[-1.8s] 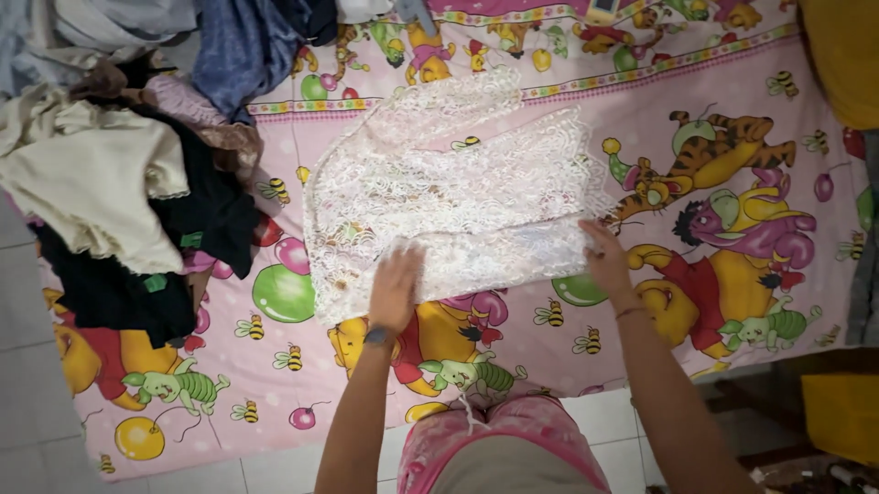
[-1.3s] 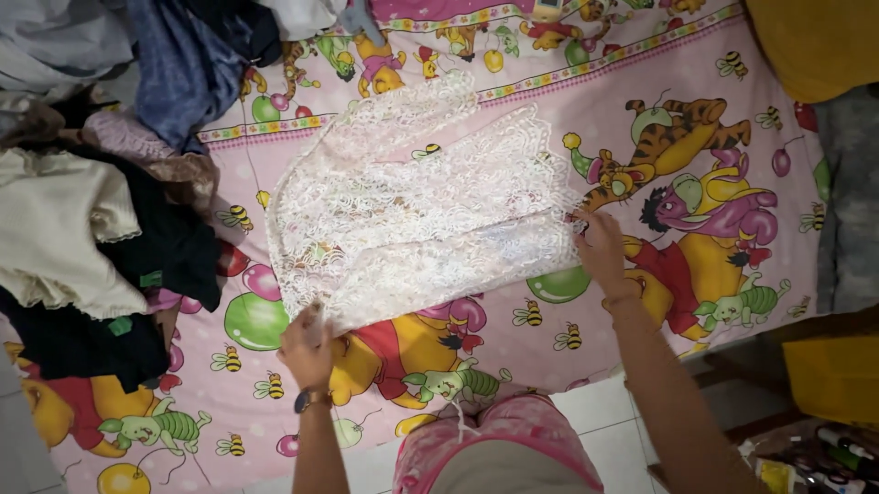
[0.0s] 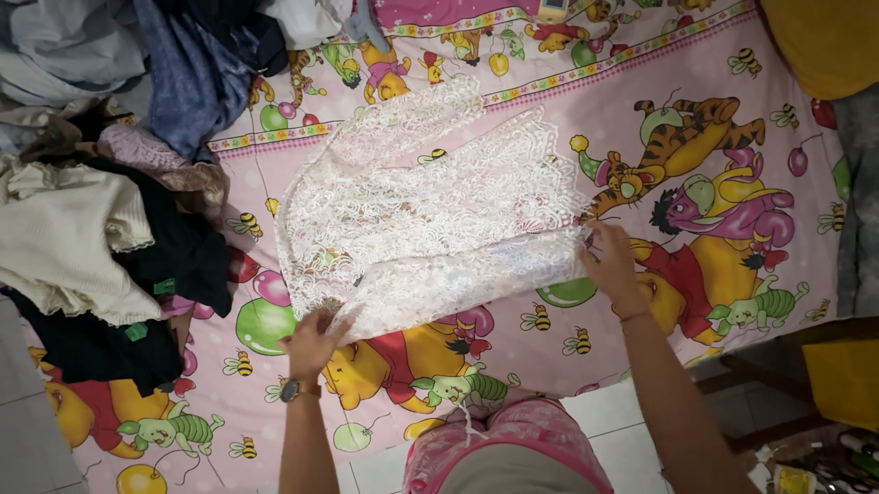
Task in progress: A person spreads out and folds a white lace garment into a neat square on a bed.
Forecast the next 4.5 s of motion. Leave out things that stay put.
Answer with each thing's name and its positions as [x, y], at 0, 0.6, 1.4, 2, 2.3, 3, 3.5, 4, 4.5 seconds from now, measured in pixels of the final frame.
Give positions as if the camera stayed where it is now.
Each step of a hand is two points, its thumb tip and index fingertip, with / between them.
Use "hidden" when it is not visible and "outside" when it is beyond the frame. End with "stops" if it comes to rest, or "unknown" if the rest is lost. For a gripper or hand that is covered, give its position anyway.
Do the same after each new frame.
white lace garment: [429, 217] [429, 213] [434, 208] [431, 212] [433, 211] [429, 211] [436, 214] [446, 217] [436, 239]
left hand: [352, 320]/[334, 317] [370, 271]/[365, 268] [440, 275]/[426, 246] [392, 281]/[371, 254] [443, 275]/[421, 245] [401, 285]/[376, 260] [308, 210]/[293, 196] [324, 164]/[316, 165] [315, 253]/[315, 258]
right hand: [573, 252]/[583, 225] [557, 244]/[561, 233] [463, 262]/[476, 228] [541, 238]/[561, 206] [478, 264]/[490, 230] [511, 253]/[529, 222] [535, 147]/[540, 131] [547, 120]/[540, 126] [551, 193]/[562, 189]

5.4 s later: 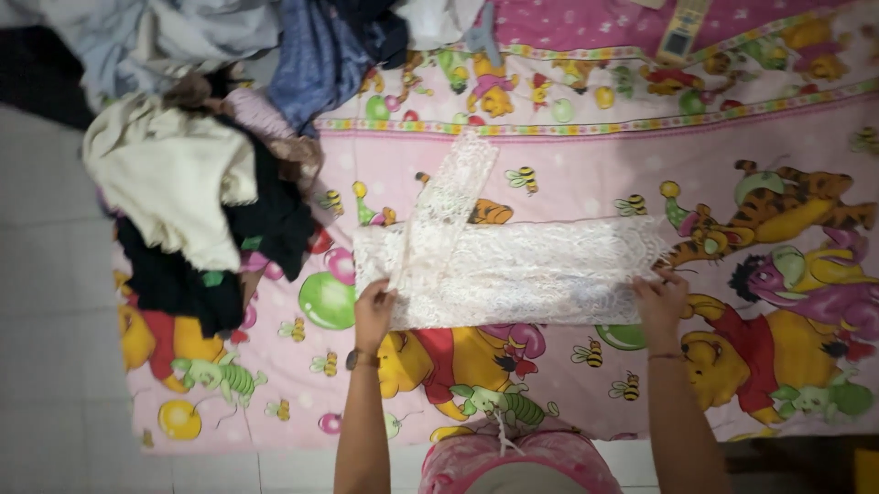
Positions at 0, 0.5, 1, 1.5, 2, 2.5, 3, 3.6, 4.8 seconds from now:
white lace garment: [497, 269] [496, 269] [492, 276] [497, 273] [496, 264] [495, 261] [499, 262] [502, 262] [490, 289]
left hand: [397, 289]/[394, 285] [383, 298]/[378, 290] [369, 243]/[353, 243] [430, 255]/[421, 233] [539, 274]/[556, 254] [538, 279]/[556, 261] [557, 283]/[558, 249] [560, 282]/[562, 246] [374, 320]/[406, 317]
right hand: [633, 275]/[661, 271] [639, 280]/[668, 273] [639, 275]/[675, 278] [619, 251]/[648, 230] [566, 263]/[595, 228] [621, 285]/[621, 258] [562, 249]/[580, 220] [638, 234]/[666, 212] [482, 359]/[466, 322]

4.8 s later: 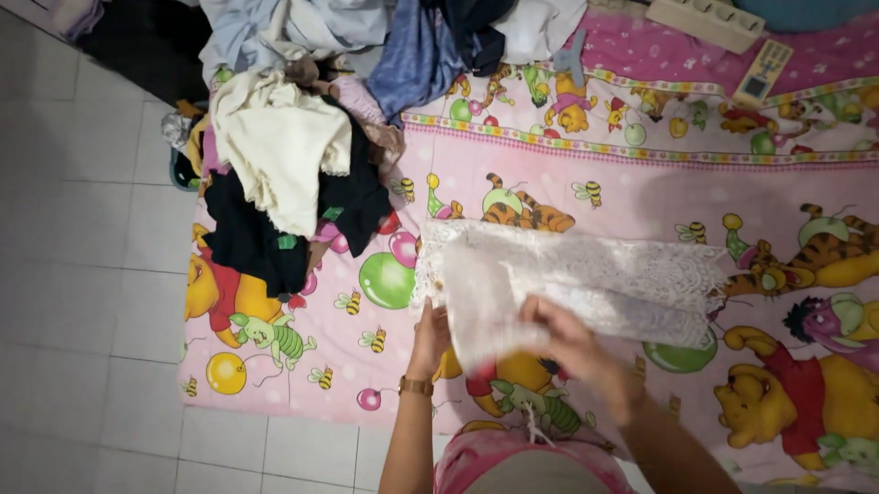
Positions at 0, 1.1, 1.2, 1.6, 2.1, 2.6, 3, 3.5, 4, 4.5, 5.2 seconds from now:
white lace garment: [549, 281] [539, 291] [538, 290] [532, 291] [527, 284] [532, 298] [551, 276] [559, 258] [554, 270] [547, 277] [556, 262]
left hand: [428, 299]/[455, 304] [466, 416]/[463, 408] [468, 420]/[463, 412] [452, 430]/[440, 416] [457, 427]/[441, 414] [403, 320]/[415, 317] [457, 216]/[454, 238] [479, 197]/[463, 233] [451, 235]/[441, 228] [442, 236]/[443, 231] [532, 277]/[527, 242]
right hand: [545, 339]/[529, 305] [495, 476]/[476, 459] [499, 436]/[483, 413] [462, 472]/[439, 416] [468, 455]/[439, 420] [491, 405]/[466, 383] [548, 323]/[533, 309] [670, 272]/[678, 280] [674, 265]/[676, 273] [668, 261]/[680, 288] [583, 258]/[600, 233]

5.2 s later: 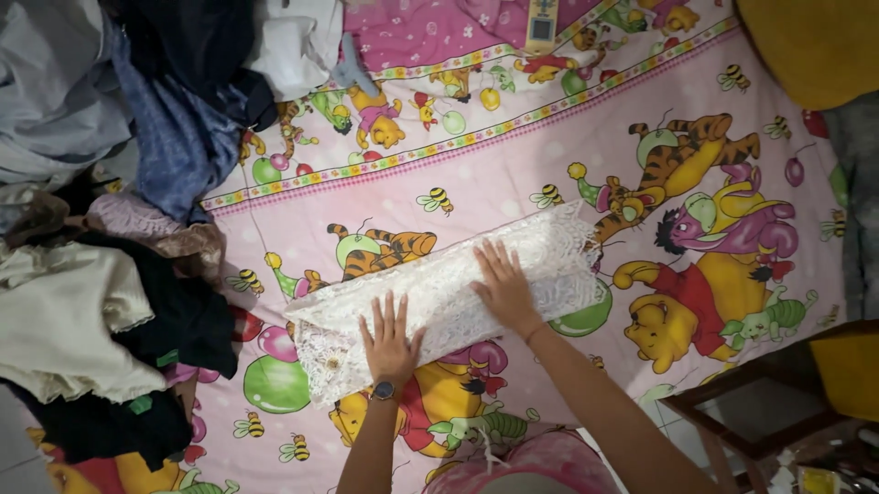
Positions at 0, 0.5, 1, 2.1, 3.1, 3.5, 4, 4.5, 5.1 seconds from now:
white lace garment: [442, 299] [445, 291] [441, 298] [418, 313] [376, 329] [372, 329] [369, 333] [378, 322] [379, 319]
left hand: [427, 325]/[405, 294] [447, 316]/[426, 279] [585, 271]/[574, 234] [456, 290]/[479, 285] [295, 356]/[322, 325] [272, 361]/[296, 328] [360, 318]/[341, 295] [376, 313]/[351, 292] [371, 309]/[387, 270]
right hand: [467, 283]/[472, 248] [598, 253]/[611, 231] [591, 232]/[592, 229] [503, 290]/[495, 276] [337, 369]/[328, 327] [328, 361]/[323, 320] [384, 325]/[380, 288] [440, 301]/[454, 282] [413, 321]/[423, 288]

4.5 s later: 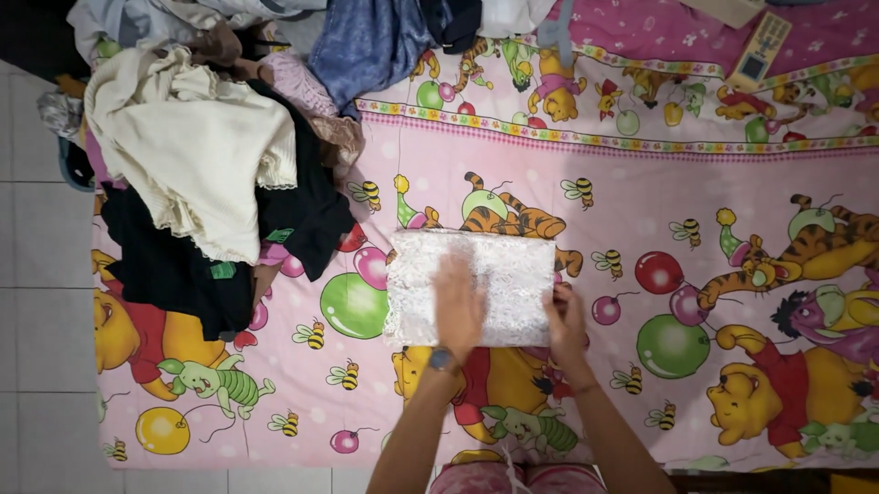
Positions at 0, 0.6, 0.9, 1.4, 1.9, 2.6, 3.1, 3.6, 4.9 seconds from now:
white lace garment: [471, 290] [496, 286] [482, 285] [473, 282] [470, 280] [469, 292] [479, 296] [551, 345] [672, 217]
left hand: [481, 279]/[464, 248] [502, 272]/[521, 241] [416, 262]/[456, 255] [456, 277]/[433, 247] [484, 269]/[468, 230] [466, 298]/[455, 265] [460, 296]/[450, 267] [475, 293]/[527, 289] [619, 202]/[592, 188]
right hand: [539, 294]/[555, 282] [526, 301]/[548, 273] [475, 309]/[484, 272] [453, 299]/[470, 259] [460, 279]/[473, 243] [513, 290]/[517, 274] [477, 284]/[475, 274] [537, 382]/[487, 348] [706, 218]/[701, 196]

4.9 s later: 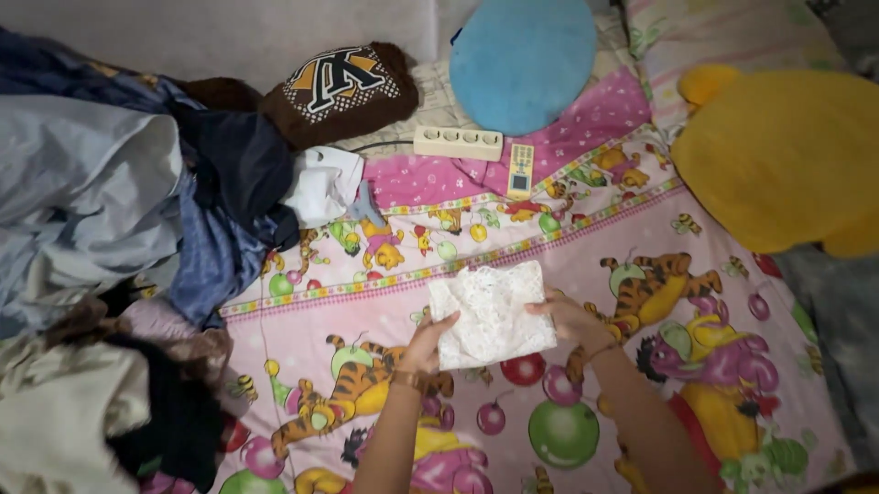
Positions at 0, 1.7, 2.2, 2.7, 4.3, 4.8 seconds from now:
white lace garment: [492, 316] [497, 242] stops
cream ribbed top: [62, 419] [62, 419] [62, 419] outside outside [413, 443]
left hand: [458, 312]/[445, 301] outside [145, 477]/[124, 458] [13, 478]/outside outside outside
right hand: [518, 306]/[521, 284] outside unknown

